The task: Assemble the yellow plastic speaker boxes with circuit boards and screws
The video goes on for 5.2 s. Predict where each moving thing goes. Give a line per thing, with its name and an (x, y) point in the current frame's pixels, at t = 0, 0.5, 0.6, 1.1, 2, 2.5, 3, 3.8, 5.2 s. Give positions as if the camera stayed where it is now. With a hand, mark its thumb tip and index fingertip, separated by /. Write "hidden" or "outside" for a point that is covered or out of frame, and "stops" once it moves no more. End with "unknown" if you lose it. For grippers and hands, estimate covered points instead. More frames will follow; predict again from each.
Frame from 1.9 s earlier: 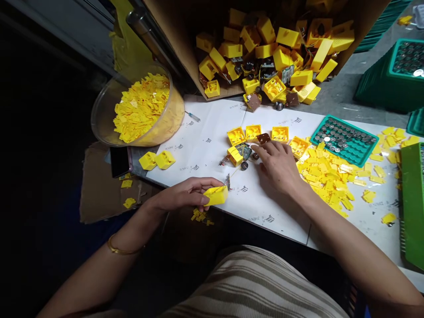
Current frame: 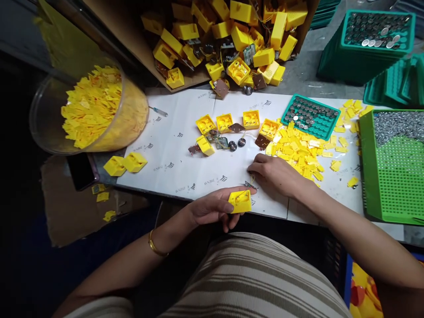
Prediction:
yellow plastic speaker box: (240, 201) (268, 179) (271, 177) (272, 177) (278, 189) (276, 192) (272, 196) (277, 181) (280, 187)
small circuit board: (249, 185) (266, 172) (269, 170) (286, 157) (292, 170) (301, 175) (303, 176) (295, 188) (284, 190)
small round black speaker: hidden (282, 178) (280, 180) (277, 181) (282, 194) (276, 197) (272, 199) hidden hidden
left hand: (233, 209)/(254, 192) (275, 186)/(270, 164) (279, 185)/(276, 165) (280, 186)/(279, 165) (291, 198)/(290, 182) (291, 187)/(289, 187) (291, 185)/(291, 191) (282, 179)/(288, 171) (281, 188)/(288, 175)
right hand: (255, 173)/(251, 175) (285, 182)/(283, 179) (284, 183)/(281, 179) (281, 183)/(279, 183) (295, 179)/(293, 167) (300, 178)/(295, 177) (306, 179)/(298, 175) (297, 194)/(290, 192) (292, 191)/(286, 185)

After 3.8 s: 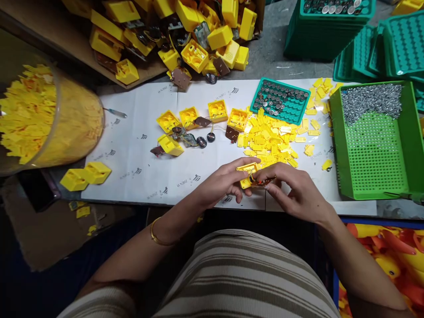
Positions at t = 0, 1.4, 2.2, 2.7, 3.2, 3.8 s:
yellow plastic speaker box: (248, 175) (252, 181) (251, 175) (254, 174) (286, 169) (324, 184)
small circuit board: (263, 181) (252, 185) (253, 181) (254, 177) (286, 170) (324, 184)
left hand: (251, 173)/(260, 162) (252, 182)/(261, 167) (255, 183)/(254, 162) (257, 178)/(258, 162) (286, 171)/(288, 164) (335, 184)/(326, 179)
right hand: (266, 187)/(258, 185) (261, 185)/(255, 179) (260, 178)/(258, 179) (261, 173)/(258, 159) outside outside

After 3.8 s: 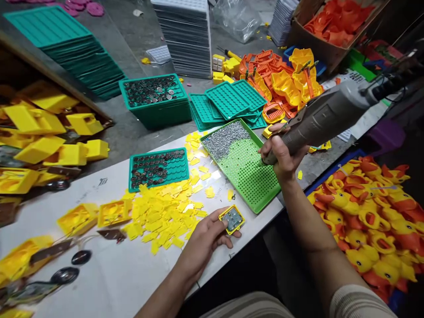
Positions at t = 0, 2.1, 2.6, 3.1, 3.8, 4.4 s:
yellow plastic speaker box: (232, 220) (233, 217) (227, 209) (213, 225) (168, 232) (149, 224)
small circuit board: (232, 220) (233, 217) (230, 210) hidden hidden hidden
grey electric screwdriver: (318, 122) hidden (317, 180) (303, 180) stops
left hand: (234, 219)/(236, 210) (236, 216)/(239, 221) (230, 217)/(230, 205) (216, 240)/(216, 226) (157, 223)/(174, 209) (131, 221)/(154, 202)

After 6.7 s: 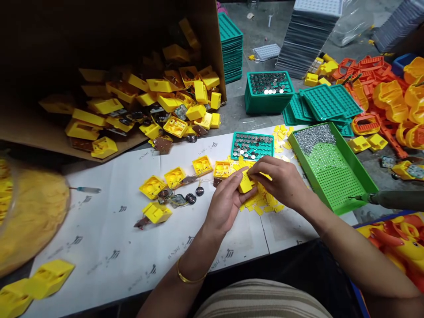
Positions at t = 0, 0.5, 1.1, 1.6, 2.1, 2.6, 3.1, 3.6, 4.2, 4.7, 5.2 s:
yellow plastic speaker box: (246, 182) (247, 179) (243, 179) (247, 184) (249, 180) (247, 177) (259, 184) (263, 187) (266, 190) (269, 190) (275, 199)
flat yellow battery cover: hidden hidden hidden hidden hidden hidden hidden hidden hidden (286, 164) (273, 192)
left hand: (242, 173)/(250, 168) (242, 172)/(249, 167) (239, 170)/(242, 160) (246, 175)/(253, 170) (240, 171)/(250, 165) (237, 170)/(250, 162) (255, 181)/(259, 172) (267, 191)/(260, 177) (268, 192)/(265, 179) (263, 190)/(267, 180) (270, 194)/(275, 190)
right hand: (253, 173)/(251, 176) (256, 156)/(254, 154) (252, 169)/(250, 169) (254, 180)/(255, 182) (259, 173)/(257, 167) (254, 186)/(250, 180) (266, 187)/(262, 186) (290, 168)/(286, 167) (290, 167)/(284, 165) (288, 166)/(284, 166) (282, 198)/(271, 195)

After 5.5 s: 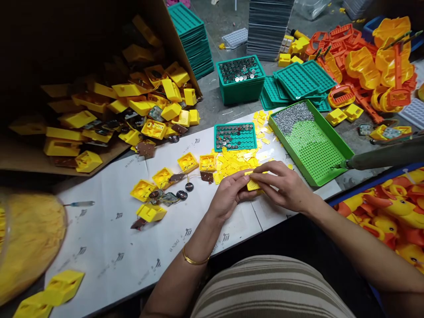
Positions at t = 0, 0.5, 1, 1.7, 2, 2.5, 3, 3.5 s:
yellow plastic speaker box: (254, 181) (253, 180) (254, 177) (259, 179) (259, 182) (255, 181) (270, 189) (287, 187)
grey electric screwdriver: (389, 156) (389, 156) (389, 156) (389, 156) (389, 156) (389, 156) outside outside
flat yellow battery cover: (250, 174) (256, 178) (256, 174) (266, 170) (263, 177) (255, 176) (270, 184) (287, 183)
left hand: (253, 176)/(258, 172) (254, 176)/(253, 167) (256, 176)/(252, 168) (254, 177)/(254, 169) (253, 179)/(256, 169) (251, 176)/(253, 171) (276, 184)/(270, 179) (294, 182)/(287, 179)
right hand: (262, 181)/(250, 178) (260, 181)/(261, 179) (258, 179)/(261, 178) (269, 173)/(265, 169) (263, 178)/(262, 177) unknown

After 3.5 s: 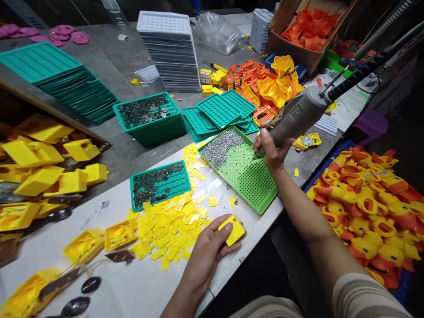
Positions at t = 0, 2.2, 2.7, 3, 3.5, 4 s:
yellow plastic speaker box: (232, 231) outside hidden hidden hidden hidden
left hand: (236, 224)/(233, 217) outside outside outside outside outside/(139, 306)

